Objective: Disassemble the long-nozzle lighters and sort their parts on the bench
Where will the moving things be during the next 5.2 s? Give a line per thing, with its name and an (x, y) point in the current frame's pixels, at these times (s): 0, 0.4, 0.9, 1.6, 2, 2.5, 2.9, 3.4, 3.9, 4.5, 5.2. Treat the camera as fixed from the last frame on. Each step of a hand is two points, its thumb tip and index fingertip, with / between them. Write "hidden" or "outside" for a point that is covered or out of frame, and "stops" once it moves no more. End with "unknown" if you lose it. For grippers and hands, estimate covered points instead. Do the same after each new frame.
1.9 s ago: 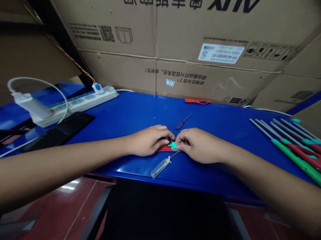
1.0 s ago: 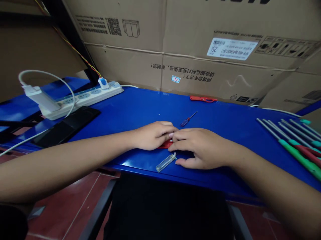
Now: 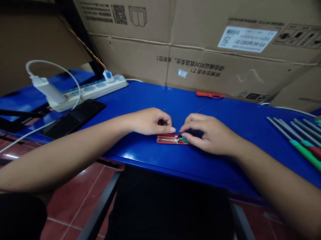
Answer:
red long-nozzle lighter: (180, 140) (178, 141) (177, 142) (177, 139) (178, 137) (180, 138) (181, 138) (184, 137) (184, 138) (185, 139) (187, 139)
left hand: (176, 133)/(169, 133) (173, 141)/(169, 136) (173, 143)/(171, 141) (171, 141)/(176, 133) (171, 139)/(177, 136) (172, 138)/(173, 136) (178, 137)/(179, 135) (178, 131)/(181, 134) (184, 131)/(185, 132) (182, 137)/(180, 137) (182, 141)/(181, 142)
right hand: (184, 136)/(179, 135) (183, 139)/(178, 139) (181, 140)/(177, 142) (187, 141)/(177, 140) (186, 142)/(176, 139) (186, 135)/(187, 139) (185, 134)/(186, 139) (193, 131)/(196, 137) (196, 145)/(192, 142) (198, 148)/(192, 147) (196, 143)/(193, 141)

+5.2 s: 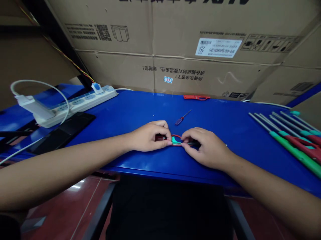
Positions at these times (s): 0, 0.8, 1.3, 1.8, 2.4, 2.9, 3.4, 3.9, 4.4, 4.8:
red lighter casing half: (196, 97) (196, 97) (196, 97) (196, 97) (191, 101) (174, 126) (168, 137) stops
left hand: (171, 144)/(171, 145) (169, 144)/(172, 145) (169, 145)/(172, 145) (169, 145)/(174, 145) (152, 101)/(153, 95) (170, 134)/(162, 130) (169, 122)/(162, 125) (166, 133)/(167, 134) (166, 137)/(166, 136) (165, 138)/(168, 135)
right hand: (184, 144)/(182, 143) (182, 148)/(179, 146) (181, 149)/(176, 145) (190, 134)/(183, 130) (198, 98)/(194, 97) (182, 133)/(174, 119) (177, 143)/(172, 135) (175, 143)/(170, 134) (173, 145)/(170, 135) (203, 149)/(200, 139)

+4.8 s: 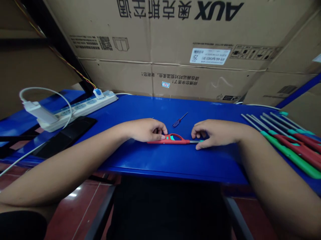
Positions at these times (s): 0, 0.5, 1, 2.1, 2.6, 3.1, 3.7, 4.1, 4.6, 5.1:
red long-nozzle lighter: (172, 140) (173, 139) (170, 130) (168, 133) (168, 134) (163, 115) (166, 122) (162, 136) (162, 141) (158, 139)
left hand: (164, 139)/(166, 136) (173, 144)/(173, 134) (172, 130)/(172, 132) (169, 133)/(169, 137) (166, 133)/(168, 139) (164, 104)/(162, 109) (166, 132)/(155, 135) (166, 145)/(168, 138) (167, 142)/(163, 140) (153, 118)/(149, 118)
right hand: (199, 148)/(196, 140) (194, 144)/(194, 145) (178, 135)/(183, 133) (175, 139)/(178, 138) (178, 138)/(178, 140) (178, 120)/(179, 127) (178, 136)/(183, 137) (174, 149)/(181, 143) (172, 147)/(180, 142) (177, 129)/(176, 129)

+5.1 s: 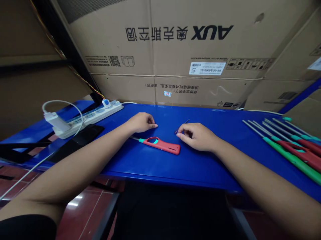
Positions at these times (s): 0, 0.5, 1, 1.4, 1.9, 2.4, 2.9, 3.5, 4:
red long-nozzle lighter: (158, 143) (158, 143) (158, 143) (169, 149) (169, 146) stops
tiny screw: hidden hidden (173, 130) (175, 137) (177, 146) (178, 146) (177, 147) (176, 148) hidden
left hand: (155, 125)/(152, 125) (173, 134)/(170, 136) (175, 130)/(173, 133) (178, 147)/(180, 141) (177, 155)/(179, 148) (173, 154)/(178, 148) (175, 155)/(178, 148) (175, 154)/(178, 148) (174, 156)/(177, 146)
right hand: (179, 135)/(178, 136) (177, 134)/(169, 128) (176, 133)/(174, 132) (183, 141)/(179, 143) (181, 149)/(178, 151) (184, 148)/(178, 148) (182, 151)/(176, 152) (183, 151)/(175, 152) (185, 148)/(176, 147)

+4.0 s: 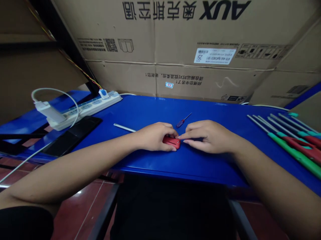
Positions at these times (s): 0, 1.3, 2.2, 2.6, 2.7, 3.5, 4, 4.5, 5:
left hand: (175, 151)/(178, 140) (176, 146)/(179, 137) (175, 146)/(179, 137) (176, 146)/(179, 137) (175, 146)/(179, 137) (176, 146)/(179, 136) (178, 144)/(178, 139) (182, 137)/(182, 139) (180, 139)/(182, 141)
right hand: (188, 142)/(178, 142) (188, 112)/(181, 106) (186, 115)/(180, 108) (187, 111)/(183, 103) (187, 111)/(183, 103) (186, 115)/(181, 107) (167, 115)/(186, 118) (181, 113)/(187, 116) (176, 113)/(191, 117)

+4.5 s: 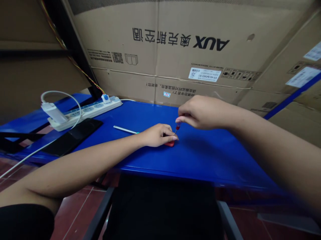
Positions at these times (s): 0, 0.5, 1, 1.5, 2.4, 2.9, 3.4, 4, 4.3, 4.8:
red long-nozzle lighter: (169, 143) (168, 143) (168, 144) (167, 142) (166, 140) (166, 141) (165, 141) (155, 138) stops
left hand: (177, 140)/(177, 143) (176, 142)/(177, 144) (175, 142)/(176, 144) (176, 138)/(179, 140) (171, 150)/(177, 140) (170, 149)/(173, 141) (167, 150)/(172, 139) (146, 144)/(153, 135) (144, 144)/(150, 135) (143, 143)/(149, 135)
right hand: (177, 120)/(182, 122) (173, 119)/(185, 123) (170, 119)/(183, 123) (170, 118)/(186, 122) (172, 125)/(181, 126) (174, 126)/(180, 126) (168, 122)/(182, 128) (170, 124)/(181, 129) (168, 123)/(183, 130) (172, 127)/(182, 130)

